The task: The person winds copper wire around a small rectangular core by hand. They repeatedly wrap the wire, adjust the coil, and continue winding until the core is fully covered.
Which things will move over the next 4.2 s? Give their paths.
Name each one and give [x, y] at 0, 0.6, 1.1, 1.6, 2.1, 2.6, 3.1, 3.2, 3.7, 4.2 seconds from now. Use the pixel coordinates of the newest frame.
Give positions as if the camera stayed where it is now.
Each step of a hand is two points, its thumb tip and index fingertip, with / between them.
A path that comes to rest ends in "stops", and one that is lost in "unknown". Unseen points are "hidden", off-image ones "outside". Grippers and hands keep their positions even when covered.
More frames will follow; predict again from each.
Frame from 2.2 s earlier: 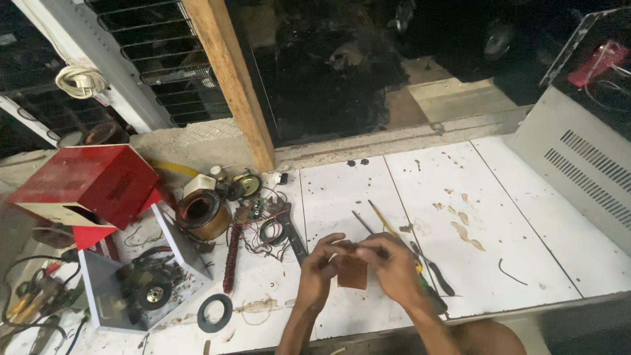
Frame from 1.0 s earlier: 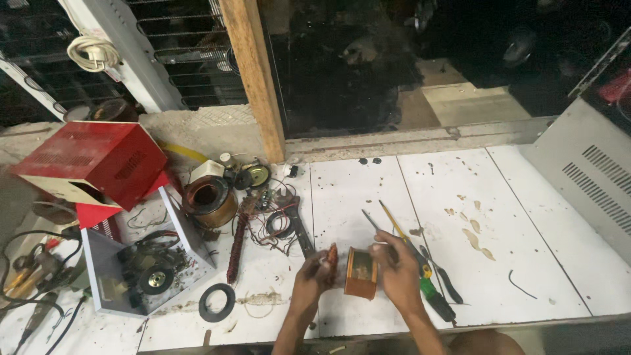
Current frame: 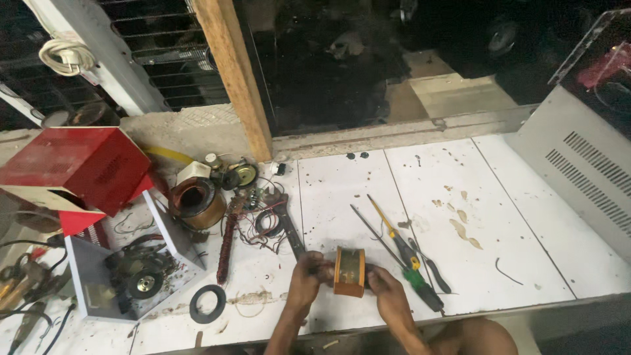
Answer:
orange-brown transformer core: [349, 272] [350, 264] [355, 260] [353, 267] [353, 267] [353, 267] [353, 267] [352, 269] [351, 265] [351, 263]
stick wound with copper wire: [329, 269] [367, 272] [423, 256] [380, 245] [365, 247] [357, 248] [326, 239] [308, 246] [329, 266] [333, 269]
left hand: [334, 272]/[322, 258] [330, 261]/[334, 251] [354, 270]/[336, 240] [368, 241]/[371, 234] [360, 246]/[362, 238] [353, 257]/[349, 237] [332, 249]/[335, 229] [313, 251]/[307, 235] [335, 261]/[337, 245] [339, 258]/[344, 254]
right hand: [370, 270]/[363, 269] [371, 265]/[367, 263] [420, 264]/[432, 257] [390, 255]/[400, 234] [363, 260]/[365, 250] [362, 255]/[361, 241] [344, 253]/[344, 224] [355, 253]/[357, 229] [378, 259]/[373, 252] [368, 264]/[361, 255]

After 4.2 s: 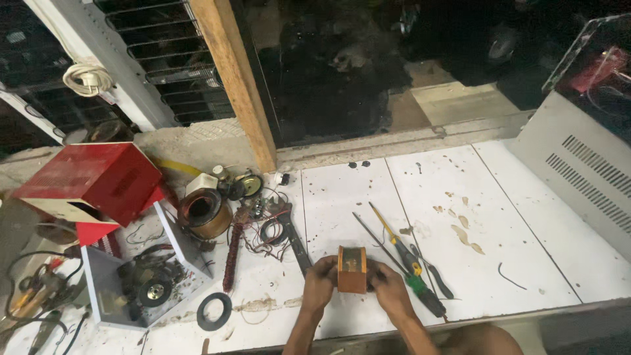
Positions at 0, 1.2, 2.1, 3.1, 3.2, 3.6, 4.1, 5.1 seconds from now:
stick wound with copper wire: [334, 275] [376, 236] [369, 246] [324, 256] [321, 259] [322, 253] [328, 273] [370, 275]
left hand: [340, 264]/[345, 261] [375, 248]/[380, 221] [364, 246]/[360, 228] [324, 264]/[323, 249] [331, 270]/[322, 253] [321, 257]/[332, 255] [334, 270]/[344, 264] [328, 252]/[352, 261]
right hand: [369, 270]/[363, 261] [401, 235]/[388, 233] [369, 260]/[372, 250] [334, 264]/[330, 247] [331, 255]/[329, 244] [330, 254]/[327, 245] [371, 266]/[364, 267] [370, 271]/[363, 262]

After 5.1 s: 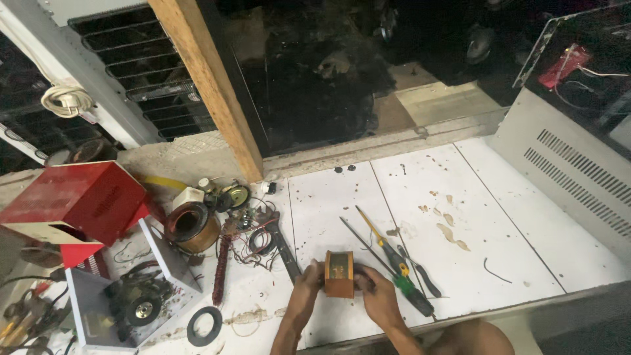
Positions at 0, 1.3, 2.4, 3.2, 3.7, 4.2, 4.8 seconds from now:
stick wound with copper wire: [358, 279] [330, 255] [309, 258] [317, 285] [322, 279] [394, 257] [368, 239]
left hand: [314, 259]/[339, 267] [330, 270]/[325, 227] [304, 265]/[310, 257] [316, 281]/[324, 277] [325, 275]/[332, 282] [329, 263]/[321, 254] [352, 239]/[355, 237]
right hand: [358, 275]/[351, 266] [341, 249]/[339, 244] [322, 263]/[304, 239] [354, 259]/[351, 255] [357, 275]/[350, 261] [399, 266]/[402, 252] [374, 252]/[385, 254]

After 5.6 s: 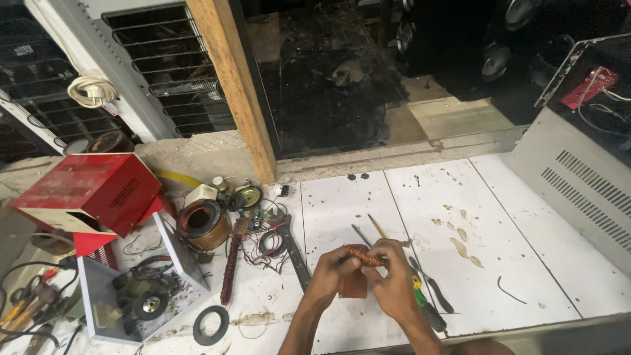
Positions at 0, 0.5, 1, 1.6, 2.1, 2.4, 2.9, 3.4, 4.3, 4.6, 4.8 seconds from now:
stick wound with copper wire: [363, 256] [357, 263] [317, 244] [329, 272] [324, 284] [326, 283] [372, 277] [402, 259] [372, 254] [344, 242] [329, 245]
left hand: [359, 261]/[366, 257] [356, 275]/[363, 252] [318, 249]/[317, 236] [323, 279]/[333, 266] [331, 290]/[333, 275] [325, 289]/[332, 277] [338, 274]/[336, 261] [332, 265]/[334, 253] [364, 252]/[366, 240] [342, 249]/[337, 236] [331, 257]/[325, 234]
right hand: [365, 268]/[369, 256] [357, 269]/[354, 259] [350, 274]/[365, 249] [372, 264]/[366, 259] [372, 267]/[364, 260] [374, 267]/[363, 260] [366, 272]/[367, 257] [402, 262]/[405, 257] [371, 265]/[374, 254] [348, 255]/[357, 228] [343, 243]/[338, 238]

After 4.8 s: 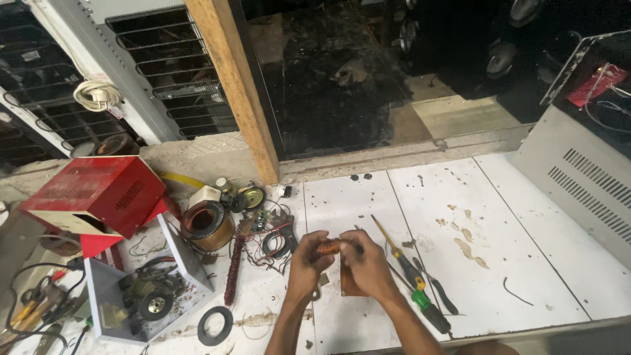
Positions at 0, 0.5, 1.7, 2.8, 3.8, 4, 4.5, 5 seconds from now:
stick wound with copper wire: [330, 247] [319, 265] [373, 280] [374, 244] [328, 267] [321, 271] [332, 274] [336, 282]
left hand: [333, 258]/[327, 235] [323, 268]/[318, 265] [337, 273]/[343, 259] [372, 254]/[376, 231] [316, 259]/[323, 257] [312, 270]/[314, 263] [340, 283]/[336, 267] [339, 286]/[343, 277]
right hand: [344, 245]/[340, 240] [355, 251]/[349, 232] [373, 269]/[365, 274] [396, 243]/[385, 235] [327, 274]/[324, 270] [335, 273]/[330, 243] [375, 275]/[366, 265] [373, 276]/[370, 270]

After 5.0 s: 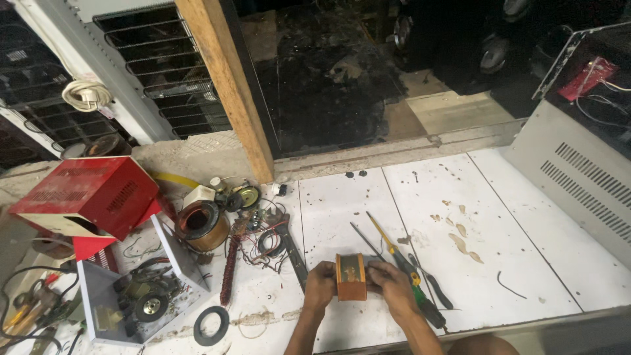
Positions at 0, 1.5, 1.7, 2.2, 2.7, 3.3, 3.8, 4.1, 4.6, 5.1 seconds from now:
orange-brown transformer core: [351, 277] [350, 270] [350, 270] [350, 270] [350, 270] [350, 270] [352, 275] [351, 267] [349, 264] [362, 274]
stick wound with copper wire: [333, 278] [355, 239] [349, 247] [335, 255] [340, 266] [318, 264] [328, 275] [333, 272] [374, 266] [377, 237]
left hand: [336, 282]/[340, 273] [353, 252]/[352, 230] [343, 254]/[348, 243] [338, 263]/[336, 251] [340, 269]/[341, 256] [320, 263]/[316, 260] [336, 274]/[340, 266] [330, 274]/[337, 266] [354, 265]/[341, 254] [351, 260]/[344, 231]
right hand: [369, 272]/[367, 265] [361, 252]/[365, 226] [360, 247]/[354, 243] [349, 256]/[344, 252] [341, 283]/[339, 257] [372, 261]/[371, 250] [367, 266]/[358, 258] [368, 270]/[360, 254] [367, 266]/[371, 257] [379, 248]/[388, 234]

